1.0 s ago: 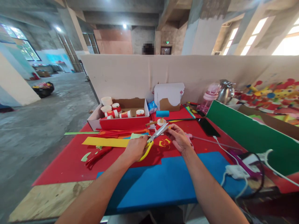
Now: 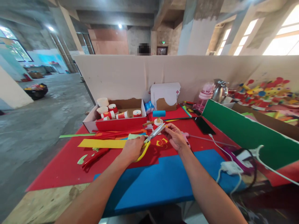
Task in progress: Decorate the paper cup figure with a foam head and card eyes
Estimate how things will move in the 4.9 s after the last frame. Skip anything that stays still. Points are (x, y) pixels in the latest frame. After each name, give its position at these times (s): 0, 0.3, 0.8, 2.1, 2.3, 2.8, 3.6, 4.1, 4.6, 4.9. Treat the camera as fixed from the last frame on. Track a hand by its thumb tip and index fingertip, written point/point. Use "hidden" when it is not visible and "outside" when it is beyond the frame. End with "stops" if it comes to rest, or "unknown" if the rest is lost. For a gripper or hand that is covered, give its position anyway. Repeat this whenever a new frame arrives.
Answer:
yellow and red handled scissors: (148, 141) (148, 140) (148, 140) (148, 140) (147, 140) (147, 140) (145, 138) (142, 155) (116, 156) (115, 155)
small yellow card circle: (166, 127) (166, 126) (166, 126) (166, 127) (166, 127) (166, 127) (166, 128) (171, 123) stops
yellow card scraps: (162, 143) (162, 143) (162, 143) (162, 143) (162, 143) (162, 143) (162, 143) (162, 143) (162, 143) (157, 147)
left hand: (144, 144)/(143, 142) (144, 144)/(144, 141) (143, 144)/(144, 142) (143, 144)/(143, 142) (143, 144)/(143, 142) (144, 144)/(143, 142) (141, 142)/(140, 141) (134, 156)/(135, 154) (112, 158)/(117, 155) (165, 146)/(169, 141)
right hand: (165, 128)/(167, 128) (165, 128)/(167, 128) (165, 128)/(167, 128) (164, 128)/(167, 128) (165, 129)/(167, 129) (164, 129)/(167, 129) (165, 129)/(168, 129) (171, 124)/(173, 125) (172, 124)/(174, 125) (170, 124)/(171, 125)

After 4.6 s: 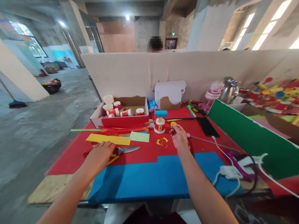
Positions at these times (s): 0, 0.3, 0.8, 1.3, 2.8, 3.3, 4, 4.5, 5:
small yellow card circle: (173, 124) (171, 125) (169, 126) (157, 139) (158, 142) stops
small yellow card circle: hidden hidden hidden (157, 140) (161, 147) stops
yellow card scraps: (162, 142) (157, 146) (147, 153) (115, 186) hidden hidden hidden hidden hidden
left hand: (114, 153)/(119, 150) (164, 145)/(170, 141) (148, 146)/(149, 149) (133, 159)/(134, 160) (153, 153)/(158, 150) stops
right hand: (172, 124)/(175, 125) (170, 124)/(171, 126) (168, 126)/(170, 127) (155, 139)/(157, 141) (180, 136)/(179, 138) (138, 131)/(138, 134) (153, 129)/(153, 131) (150, 129)/(150, 129) (147, 132)/(146, 131)

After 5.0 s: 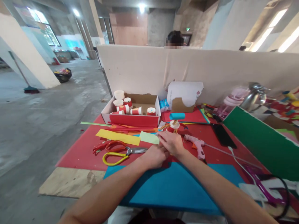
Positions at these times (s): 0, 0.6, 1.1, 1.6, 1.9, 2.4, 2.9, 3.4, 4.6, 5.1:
white marker pen: hidden hidden hidden hidden (188, 154) (189, 149) (185, 148) stops
left hand: (164, 159)/(166, 156) (164, 159)/(168, 155) (164, 158)/(168, 155) (164, 157)/(169, 155) (160, 148)/(168, 145) (159, 152)/(166, 149) (159, 152)/(165, 150) stops
right hand: (160, 135)/(158, 134) (183, 127)/(186, 122) (173, 130)/(177, 123) unknown

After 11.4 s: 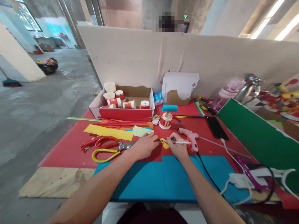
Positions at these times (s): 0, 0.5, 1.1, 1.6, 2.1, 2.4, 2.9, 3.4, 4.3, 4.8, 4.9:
white marker pen: (179, 142) (179, 142) (178, 142) (178, 141) (184, 139) (188, 144) (188, 150) (183, 149) stops
right hand: (167, 137)/(170, 142) (167, 136)/(170, 141) (166, 137)/(169, 141) (166, 137)/(169, 142) (172, 132)/(174, 138) (175, 137)/(177, 141) (174, 139)/(177, 144) (170, 140)/(174, 146) stops

